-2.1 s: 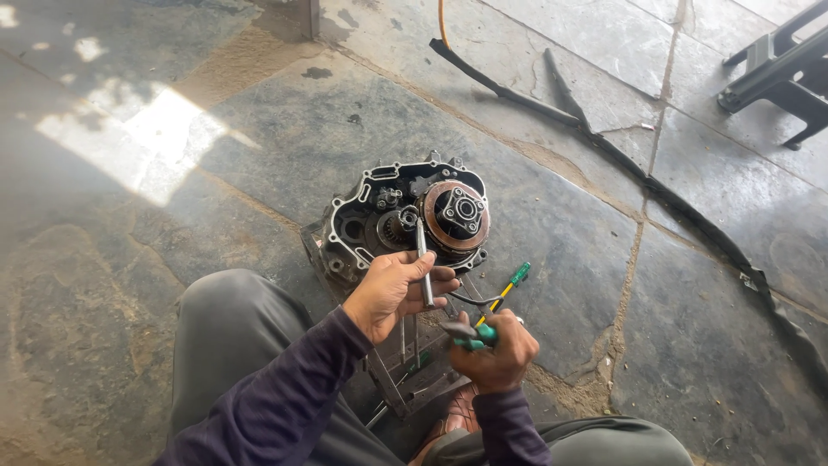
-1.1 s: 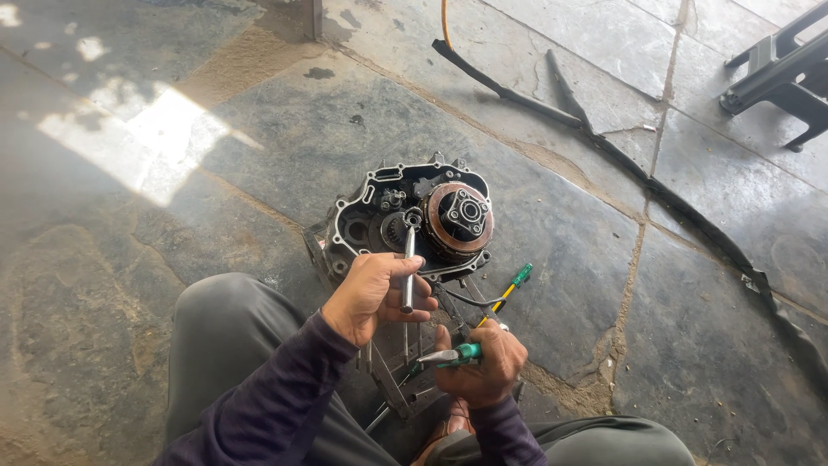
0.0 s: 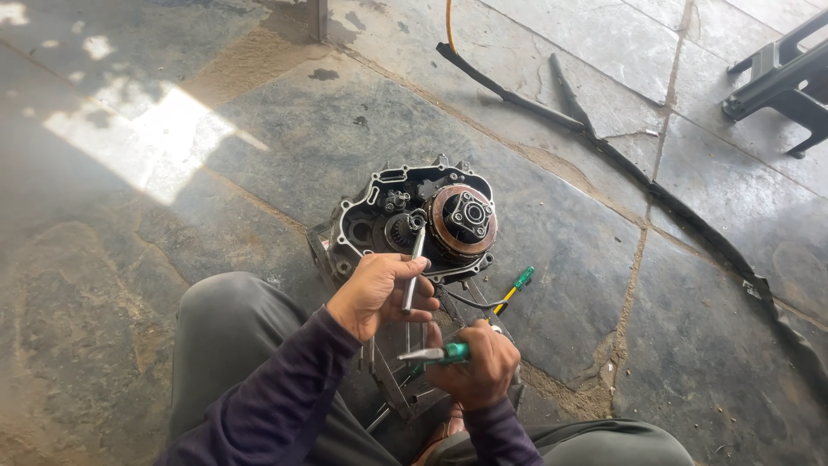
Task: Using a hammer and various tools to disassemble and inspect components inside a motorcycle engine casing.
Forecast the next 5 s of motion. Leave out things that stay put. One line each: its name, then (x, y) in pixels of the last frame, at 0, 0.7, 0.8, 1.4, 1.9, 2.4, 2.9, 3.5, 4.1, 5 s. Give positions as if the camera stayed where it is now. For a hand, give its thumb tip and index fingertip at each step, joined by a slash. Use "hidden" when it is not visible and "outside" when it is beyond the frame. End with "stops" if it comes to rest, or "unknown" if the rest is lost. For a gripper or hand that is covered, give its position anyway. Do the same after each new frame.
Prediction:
green-handled needle-nose pliers: (445, 353) (457, 340) (461, 341) (452, 350) (448, 327) (461, 337) (461, 347) (445, 368) (450, 341) (463, 341)
right hand: (427, 328)/(458, 340) (440, 324)/(470, 334) (438, 326)/(471, 335) (437, 327)/(469, 340) (445, 322)/(467, 332) (444, 325)/(475, 334) (438, 326)/(470, 341) (433, 333)/(464, 352) (436, 318)/(464, 335) (444, 326)/(473, 338)

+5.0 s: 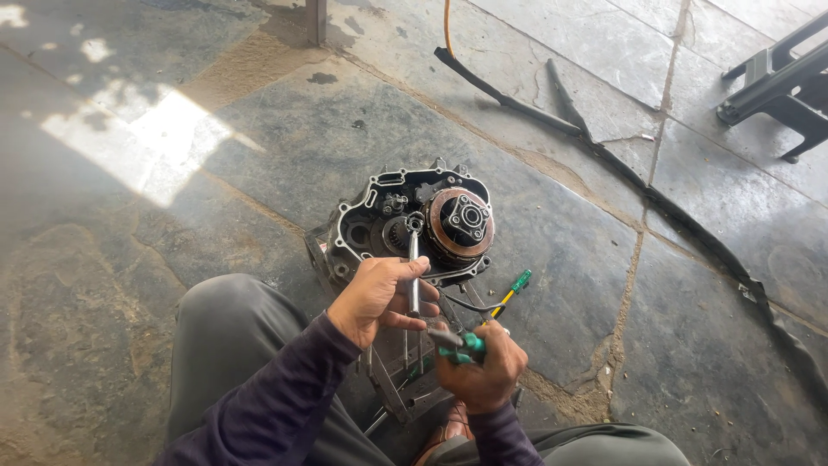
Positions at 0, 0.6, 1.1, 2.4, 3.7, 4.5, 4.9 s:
green-handled needle-nose pliers: (461, 343) (432, 330) (442, 320) (442, 356) (434, 330) (472, 323) (468, 331)
right hand: (441, 328)/(470, 340) (433, 325)/(455, 335) (442, 321)/(465, 335) (429, 331)/(458, 350) (436, 320)/(460, 341) (457, 319)/(480, 323) (460, 327)/(482, 329)

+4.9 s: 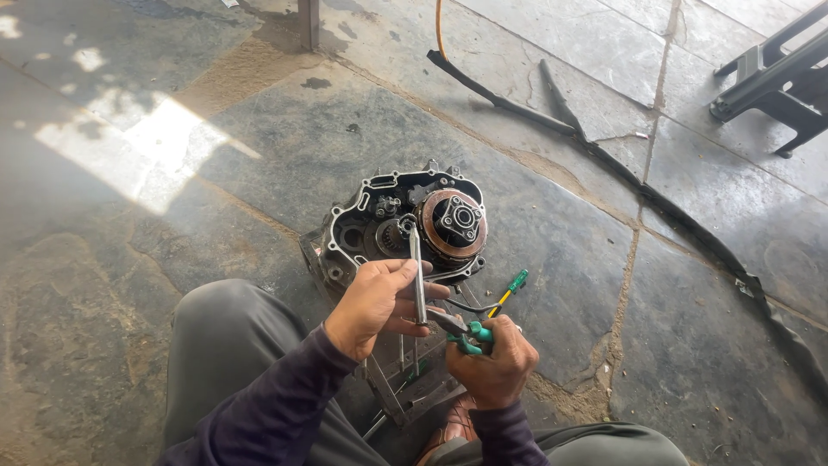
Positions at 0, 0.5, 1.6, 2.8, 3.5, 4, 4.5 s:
steel punch rod: (418, 277) (414, 276) (397, 275) (410, 279) (426, 279) (434, 280) (444, 269)
green-handled needle-nose pliers: (466, 333) (461, 337) (416, 338) (450, 343) (465, 345) (463, 341) (513, 327)
left hand: (411, 259)/(431, 268) (417, 263)/(430, 274) (397, 262)/(415, 267) (413, 267)/(425, 278) (430, 267)/(442, 278) (439, 270)/(449, 278) (448, 260)/(462, 264)
right hand: (458, 328)/(480, 330) (453, 326)/(478, 335) (418, 325)/(445, 342) (444, 320)/(471, 338) (455, 319)/(485, 338) (456, 326)/(482, 333) (474, 320)/(494, 328)

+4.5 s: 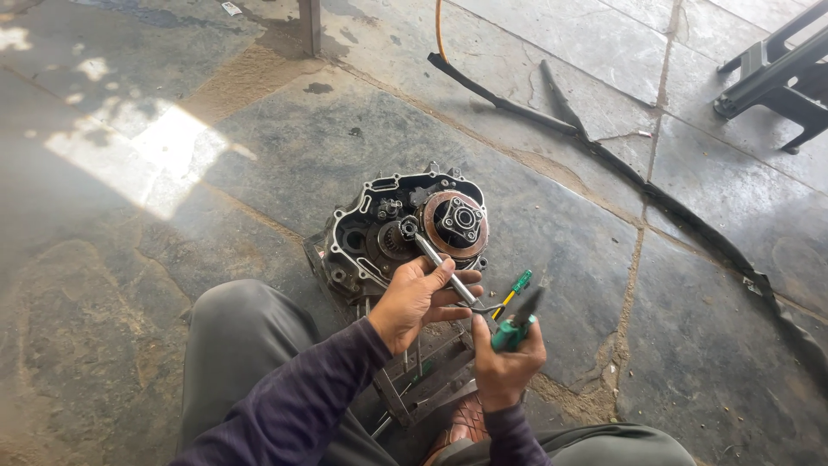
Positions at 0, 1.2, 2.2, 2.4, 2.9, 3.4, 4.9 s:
left hand: (448, 260)/(463, 264) (453, 256)/(465, 254) (451, 248)/(465, 255) (447, 254)/(466, 258) (449, 249)/(463, 256) (433, 252)/(451, 257) (429, 252)/(443, 255)

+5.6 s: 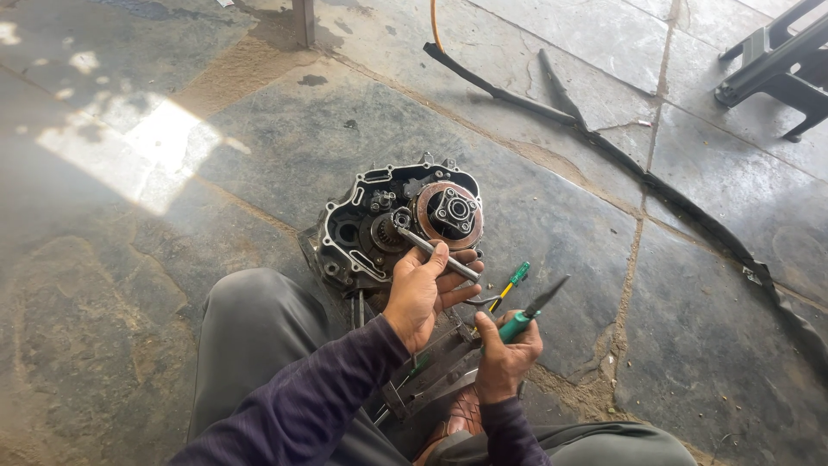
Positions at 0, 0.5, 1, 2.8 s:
green-handled needle-nose pliers: (524, 318) (495, 316) (506, 318) (410, 193)
right hand: (481, 315)/(499, 325) (459, 318)/(478, 311) (469, 317)/(489, 314) unknown

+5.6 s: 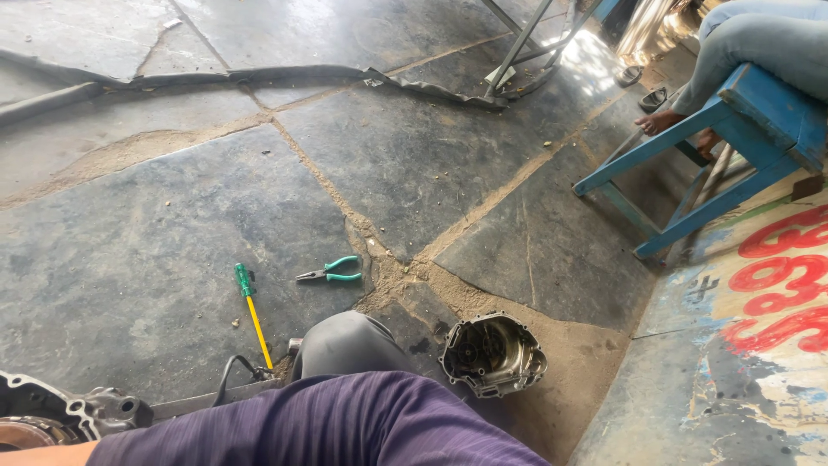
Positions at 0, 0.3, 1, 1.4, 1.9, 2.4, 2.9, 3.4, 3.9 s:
slotted shaft lock nut: hidden hidden (346, 327) (354, 321) (355, 322) (355, 321) (358, 317) stops

